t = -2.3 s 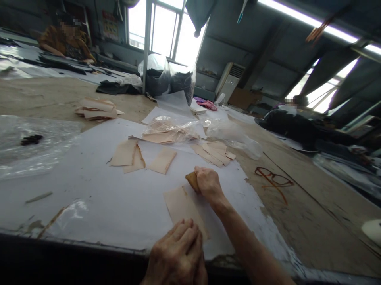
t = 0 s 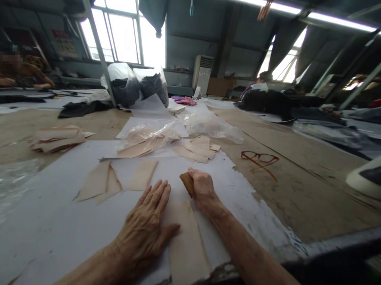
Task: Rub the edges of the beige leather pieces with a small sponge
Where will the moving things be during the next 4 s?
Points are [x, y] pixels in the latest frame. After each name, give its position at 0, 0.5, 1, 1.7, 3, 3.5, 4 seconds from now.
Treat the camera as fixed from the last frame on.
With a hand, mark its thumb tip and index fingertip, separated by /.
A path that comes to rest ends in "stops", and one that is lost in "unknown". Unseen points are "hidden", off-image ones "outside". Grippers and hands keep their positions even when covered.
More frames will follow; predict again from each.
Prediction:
small brown sponge: [188, 184] [191, 180] [191, 199] [188, 200] [181, 187] [179, 203] [185, 188]
left hand: [177, 222]/[173, 187] [182, 193]/[178, 174] unknown
right hand: [191, 166]/[190, 177] [197, 165]/[192, 175] [200, 180]/[199, 189] [197, 185]/[199, 192] [188, 172]/[191, 178] [186, 187]/[189, 193] [188, 174]/[190, 182]

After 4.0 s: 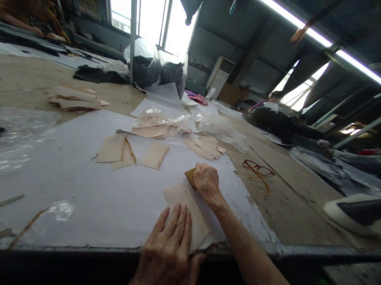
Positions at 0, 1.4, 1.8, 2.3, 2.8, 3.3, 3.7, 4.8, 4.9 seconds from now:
small brown sponge: [191, 177] [180, 189] [185, 167] [179, 180] [180, 185] [183, 190] [188, 170] [195, 183] [198, 189]
left hand: [201, 251]/[193, 215] [198, 247]/[193, 217] [198, 251]/[193, 220] [199, 250]/[193, 217] [199, 250]/[194, 217] [197, 249]/[193, 218] [198, 249]/[194, 219] [193, 249]/[195, 222] [192, 248]/[194, 222]
right hand: [197, 166]/[196, 173] [190, 173]/[190, 181] [194, 157]/[195, 162] [189, 166]/[189, 172] [189, 170]/[189, 177] [193, 171]/[194, 179] [198, 159]/[198, 165] [204, 170]/[205, 177] [204, 175]/[205, 183]

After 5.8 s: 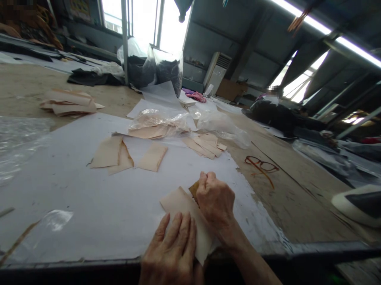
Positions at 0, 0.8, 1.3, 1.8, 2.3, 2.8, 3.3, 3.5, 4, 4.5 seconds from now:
small brown sponge: [195, 190] [190, 196] [190, 194] [177, 188] [194, 183] [171, 186] [218, 178] [219, 178] [216, 177] [216, 178]
beige leather piece: [188, 221] [196, 224] [194, 220] [192, 219] [195, 220] [191, 221] [197, 219] [198, 218] [204, 229] [218, 277]
left hand: [203, 254]/[198, 223] [209, 259]/[202, 222] [197, 240]/[204, 223] [193, 241]/[202, 222] [197, 246]/[205, 225] [193, 244]/[204, 225] [195, 256]/[205, 230] [197, 256]/[205, 230] [199, 255]/[212, 246] outside/[224, 284]
right hand: [204, 175]/[204, 183] [198, 177]/[198, 186] [195, 174]/[195, 185] [184, 170]/[186, 178] [198, 164]/[198, 173] [177, 167]/[178, 173] [221, 162]/[216, 172] [224, 164]/[220, 176] [222, 165]/[218, 174] [220, 164]/[217, 173]

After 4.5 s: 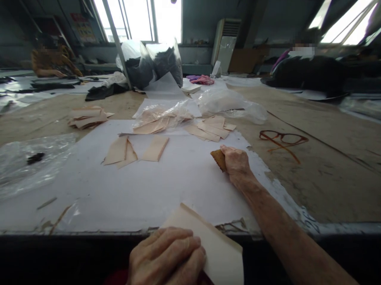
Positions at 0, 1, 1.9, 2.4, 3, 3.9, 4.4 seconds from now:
small brown sponge: [219, 160] [190, 167] [200, 170] [189, 186] [173, 196] [166, 174] [175, 174]
beige leather piece: [201, 247] [207, 221] [157, 206] [158, 204] [158, 203] [156, 204] [156, 209]
left hand: [203, 264]/[207, 254] [195, 235]/[211, 232] [154, 195]/[149, 195] [146, 214]/[171, 196] [149, 215]/[167, 201] [149, 214]/[169, 200] [159, 190]/[168, 178]
right hand: [222, 146]/[220, 155] [193, 155]/[192, 161] [200, 151]/[206, 164] [192, 166]/[192, 177] [176, 176]/[179, 184] [173, 159]/[176, 165] [181, 157]/[182, 164]

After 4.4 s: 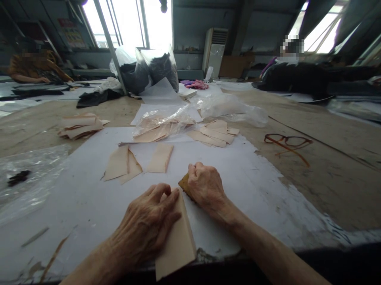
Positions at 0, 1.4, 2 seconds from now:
small brown sponge: [186, 185] [188, 196] [182, 187]
left hand: [174, 209]/[181, 192] [173, 209]/[178, 200] [174, 211]/[179, 199]
right hand: [191, 166]/[192, 173] [192, 182]/[194, 185] [190, 175]/[192, 176]

